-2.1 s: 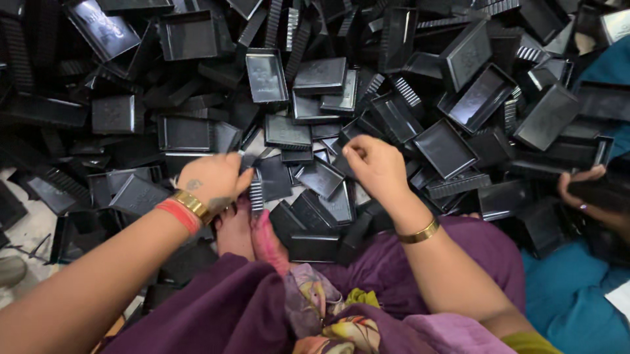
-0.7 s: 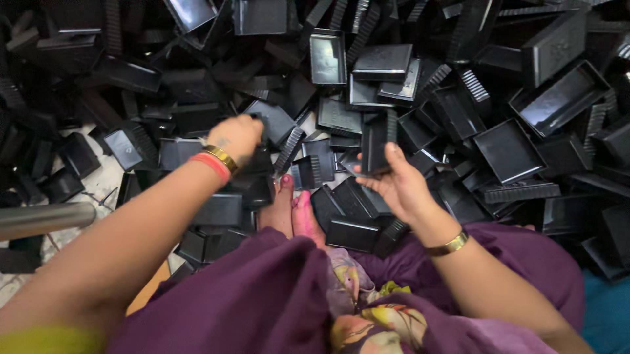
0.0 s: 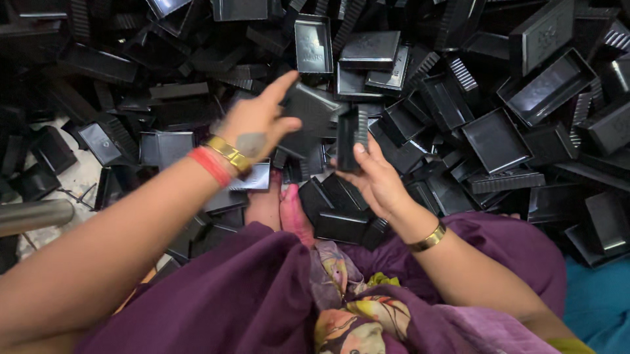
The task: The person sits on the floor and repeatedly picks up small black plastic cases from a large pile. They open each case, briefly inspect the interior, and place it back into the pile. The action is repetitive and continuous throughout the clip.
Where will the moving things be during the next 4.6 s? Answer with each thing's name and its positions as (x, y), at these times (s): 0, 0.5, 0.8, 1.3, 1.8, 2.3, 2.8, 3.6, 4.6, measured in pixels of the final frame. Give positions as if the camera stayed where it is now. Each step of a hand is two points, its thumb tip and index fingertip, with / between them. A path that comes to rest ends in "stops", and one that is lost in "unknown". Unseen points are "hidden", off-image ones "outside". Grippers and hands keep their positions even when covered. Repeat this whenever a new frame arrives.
black ribbed case half: (351, 138) (343, 145) (339, 146) (326, 144) (322, 146) (334, 166) hidden hidden hidden
black plastic case lid: (307, 118) (317, 136) (324, 155) (321, 154) (321, 150) (334, 169) hidden hidden hidden
black ribbed case half: hidden hidden hidden hidden hidden hidden hidden (447, 90) (432, 80)
left hand: (286, 130)/(281, 93) (334, 150)/(323, 118) (334, 153)/(315, 126) (320, 136)/(305, 119) (312, 144)/(303, 138) (307, 138)/(282, 107) (348, 48)/(347, 23) (384, 22)/(371, 5) (417, 90)/(403, 60)
right hand: (360, 147)/(352, 127) (344, 164)/(353, 124) (343, 164)/(341, 126) (330, 180)/(339, 145) (348, 162)/(341, 138) (349, 156)/(341, 141) (357, 191)/(357, 170) (470, 79)/(446, 71) (446, 80)/(441, 52)

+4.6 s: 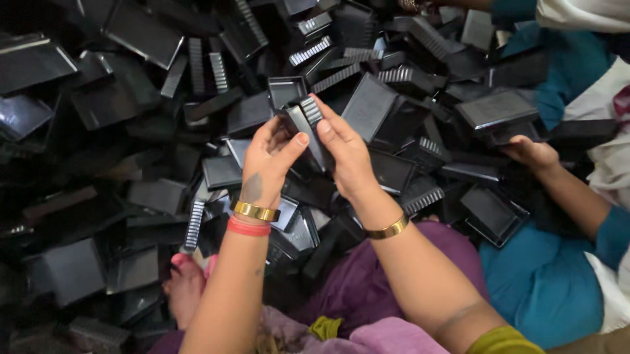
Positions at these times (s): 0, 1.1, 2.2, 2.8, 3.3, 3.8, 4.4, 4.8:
black ribbed case half: (317, 123) (337, 245) hidden hidden hidden hidden hidden hidden
black plastic case lid: (301, 136) (337, 245) hidden hidden hidden hidden hidden hidden
black ribbed case half: hidden hidden (537, 129) (553, 137) (458, 91) (349, 118) (323, 132) (292, 141)
black plastic case lid: hidden hidden hidden hidden (391, 125) (313, 143) (304, 148) (288, 150)
left hand: (301, 138)/(286, 113) (315, 174)/(305, 169) (363, 126)/(366, 96) (469, 97)/(466, 92) (361, 120)/(375, 103) (324, 150)/(297, 103) (308, 140)/(285, 108) (274, 131)/(266, 121)
right hand: (321, 124)/(313, 100) (388, 119)/(376, 118) (587, 141)/(556, 116) (604, 154)/(582, 119) (448, 93)/(454, 67) (340, 126)/(351, 89) (331, 133)/(320, 109) (302, 175)/(299, 128)

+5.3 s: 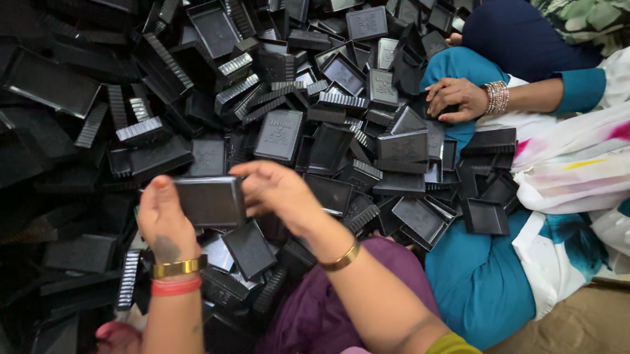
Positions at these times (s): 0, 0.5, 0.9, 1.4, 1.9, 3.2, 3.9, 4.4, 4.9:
black ribbed case half: (207, 202) (278, 269) hidden hidden hidden hidden hidden hidden hidden
black plastic case lid: (207, 204) (278, 269) hidden hidden hidden hidden hidden hidden hidden
black ribbed case half: hidden hidden hidden hidden (172, 41) (284, 135) (248, 160) (213, 164) (208, 175)
black plastic case lid: hidden hidden hidden hidden hidden outside (236, 177) (213, 176) (210, 183)
left hand: (179, 184)/(191, 189) (176, 109)/(167, 102) (195, 77)/(159, 56) (257, 99)/(264, 97) (207, 97)/(202, 75) outside (234, 165)/(214, 146) (202, 168)/(188, 159) (178, 173)/(186, 164)
right hand: (254, 176)/(242, 167) (291, 143)/(277, 148) (289, 144)/(273, 149) (293, 142)/(278, 139) (312, 133)/(297, 130) (324, 128)/(273, 119) (252, 174)/(245, 136) (233, 196)/(222, 157) (230, 194)/(223, 164)

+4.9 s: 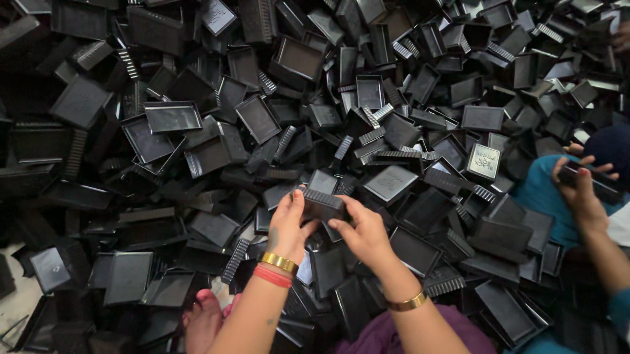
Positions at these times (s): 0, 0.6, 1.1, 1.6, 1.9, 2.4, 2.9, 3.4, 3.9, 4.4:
black ribbed case half: (322, 203) (320, 189) (316, 198) (316, 198) (316, 198) (316, 198) (316, 198) (316, 198) hidden hidden
black plastic case lid: (321, 208) (320, 189) (316, 198) (316, 198) (316, 198) (316, 198) (316, 198) (316, 198) hidden hidden
black ribbed case half: hidden hidden (302, 112) (422, 156) (424, 156) (424, 156) (409, 162) (392, 169) (359, 157) (330, 196)
black plastic case lid: hidden hidden hidden hidden hidden (256, 107) (291, 156) (299, 154) (301, 158) (323, 206)
left hand: (298, 193)/(303, 189) (302, 190)/(296, 185) (301, 123)/(287, 105) (406, 159)/(424, 125) (272, 120)/(259, 95) (265, 118)/(252, 97) (317, 187)/(303, 152) (301, 169)/(302, 146) (315, 166)/(294, 138) (318, 189)/(310, 184)
right hand: (332, 224)/(334, 198) (337, 192)/(336, 187) (345, 189)/(338, 186) (403, 178)/(419, 167) (400, 175)/(422, 171) (393, 173)/(419, 166) (375, 176)/(399, 155) (391, 180)/(382, 154) (366, 172)/(351, 161) (331, 216)/(324, 196)

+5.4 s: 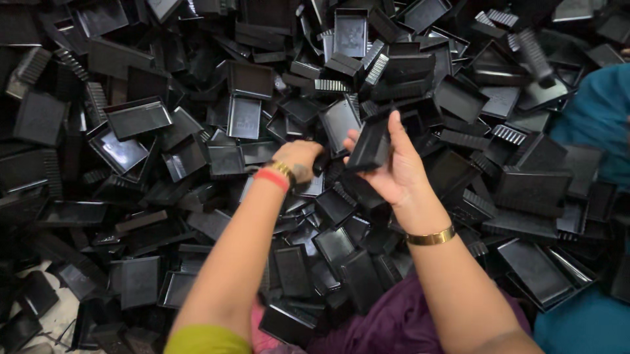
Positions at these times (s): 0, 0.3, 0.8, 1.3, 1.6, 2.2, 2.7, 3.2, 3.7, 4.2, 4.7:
black ribbed case half: (372, 143) (361, 144) (320, 159) (360, 255) stops
black plastic case lid: (317, 160) (317, 138) (318, 167) (360, 255) stops
black ribbed case half: (341, 125) (341, 125) (341, 125) (341, 125) (353, 136) (337, 135) (339, 135) (321, 175) hidden hidden hidden
black plastic case lid: hidden hidden hidden hidden hidden hidden (309, 158) (320, 179) hidden hidden hidden
black ribbed case half: hidden hidden hidden hidden hidden hidden hidden hidden hidden (418, 124) (438, 118)
left hand: (310, 165)/(323, 147) (321, 160)/(314, 132) (310, 151)/(303, 143) (306, 130)/(302, 109) (332, 133)/(332, 137) (316, 139)/(310, 118) (321, 157)/(295, 127) (295, 155)/(302, 159) (261, 159)/(255, 156) (341, 184)/(333, 163) (304, 166)/(308, 151)
right hand: (396, 118)/(364, 129) (379, 122)/(355, 121) (328, 184)/(322, 147) (364, 151)/(363, 134) (343, 169)/(374, 102) (365, 133)/(355, 113) (344, 147)/(334, 124) (334, 182)/(328, 162) (361, 146)/(361, 122) (415, 122)/(410, 110) (456, 110)/(440, 97)

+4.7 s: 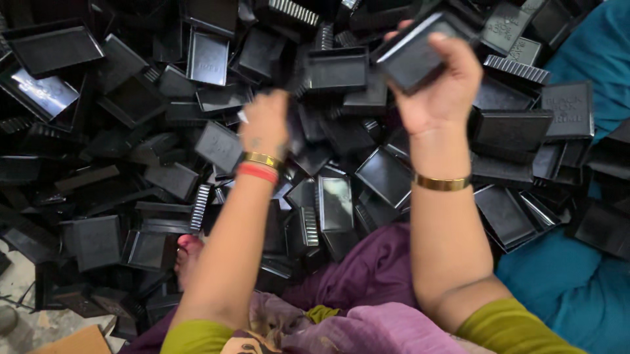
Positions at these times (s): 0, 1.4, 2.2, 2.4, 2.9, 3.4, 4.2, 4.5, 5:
black ribbed case half: (423, 49) (422, 54) (401, 124) (371, 130) (341, 126) (327, 136) (337, 282) stops
black plastic case lid: hidden hidden (342, 224) (343, 220) (305, 148) (306, 156) (337, 282) stops
black plastic case half: hidden hidden hidden hidden hidden hidden (389, 156) (370, 149) hidden
left hand: (275, 112)/(279, 95) (354, 248)/(348, 229) (343, 154)/(334, 153) (319, 135)/(309, 131) (319, 142)/(300, 102) (303, 142)/(282, 114) (341, 186)/(333, 174) (338, 137)/(340, 128) (355, 161)/(339, 158)
right hand: (444, 39)/(428, 23) (394, 52)/(412, 20) (385, 117)/(394, 80) (365, 126)/(358, 93) (345, 130)/(341, 97) (321, 157)/(320, 115) (501, 89)/(482, 80) (496, 89)/(485, 85) (384, 143)/(382, 138)

